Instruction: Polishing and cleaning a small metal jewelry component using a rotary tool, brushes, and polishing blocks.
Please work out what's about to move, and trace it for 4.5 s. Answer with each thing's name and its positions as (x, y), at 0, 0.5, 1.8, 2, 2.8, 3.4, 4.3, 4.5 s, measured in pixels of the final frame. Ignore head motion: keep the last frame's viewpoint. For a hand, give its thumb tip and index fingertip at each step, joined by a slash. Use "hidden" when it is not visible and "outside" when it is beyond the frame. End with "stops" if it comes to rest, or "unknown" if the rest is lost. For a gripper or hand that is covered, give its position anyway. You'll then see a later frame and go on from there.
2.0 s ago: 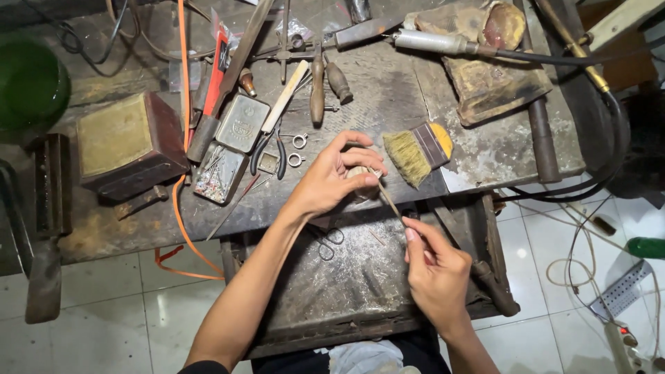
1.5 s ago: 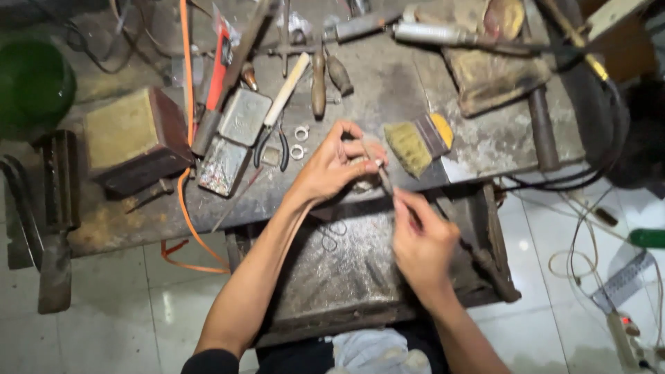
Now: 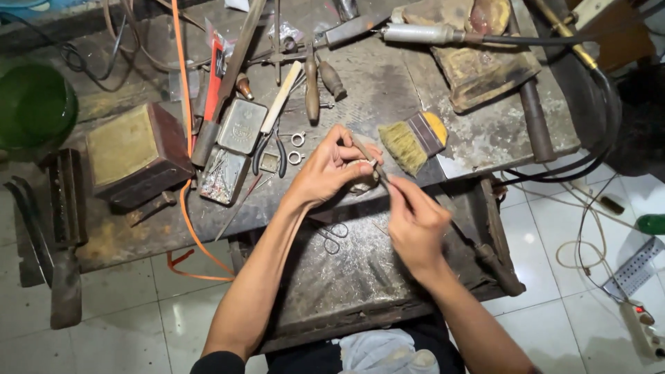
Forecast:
needle file with red handle: (380, 175) (369, 157) (399, 92) stops
wide brush with yellow base: (414, 141) (414, 141) (414, 141) (414, 141) (412, 142) (407, 157) (314, 170) (306, 169)
silver ring: (372, 163) (373, 164) (328, 174) (331, 178) (327, 157) hidden hidden hidden
left hand: (372, 168)/(351, 146) (373, 168)/(353, 144) (346, 184)/(313, 150) (348, 187)/(314, 153) (321, 180)/(313, 186) (347, 227)/(358, 217) (298, 196)/(288, 191) (301, 209)/(288, 188)
right hand: (391, 182)/(385, 178) (384, 174)/(378, 171) (413, 109)/(421, 95) (407, 118)/(417, 106) (399, 133)/(422, 107) (386, 154)/(429, 114) (346, 182)/(317, 172) (327, 179)/(299, 174)

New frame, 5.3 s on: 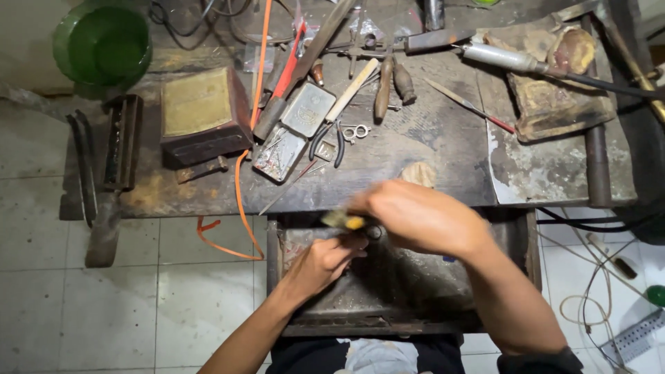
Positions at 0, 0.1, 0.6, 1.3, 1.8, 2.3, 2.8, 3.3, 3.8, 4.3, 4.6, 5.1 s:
wide brush with yellow base: (348, 220) (312, 195) (403, 236) (441, 217) (474, 167) stops
silver ring: hidden hidden (343, 233) (386, 216) (373, 195) (375, 196) (362, 182) (356, 181) stops
left hand: (359, 252)/(363, 248) (361, 250)/(365, 247) (354, 240)/(346, 238) (392, 228)/(393, 222) (375, 206)/(375, 197) (376, 206)/(377, 198) (366, 189)/(360, 190) (433, 254)/(433, 230) (356, 231)/(392, 185) (394, 247)/(398, 234) (399, 248)/(409, 230) (387, 247)/(394, 230)
right hand: (385, 225)/(368, 227) (335, 204)/(310, 197) (432, 252)/(409, 240) (439, 222)/(457, 204) (471, 192)/(510, 159) (466, 196)/(516, 162) (435, 222)/(445, 207) (395, 249)/(398, 219) (393, 286)/(397, 225) (424, 227)/(429, 197) (405, 157)/(397, 142) (361, 109)/(378, 115)

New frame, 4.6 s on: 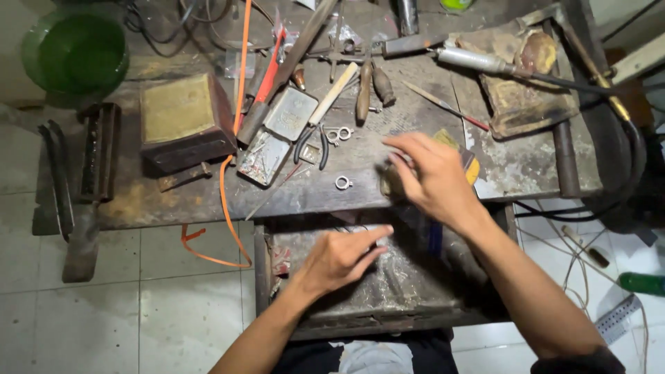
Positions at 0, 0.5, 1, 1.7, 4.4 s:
left hand: (386, 246)/(395, 228) (375, 246)/(381, 230) (366, 239)/(370, 221) (379, 261)/(365, 258) unknown
right hand: (388, 157)/(380, 143) (344, 113)/(360, 118) (379, 208)/(390, 215) (436, 190)/(448, 143) (458, 184)/(483, 158)

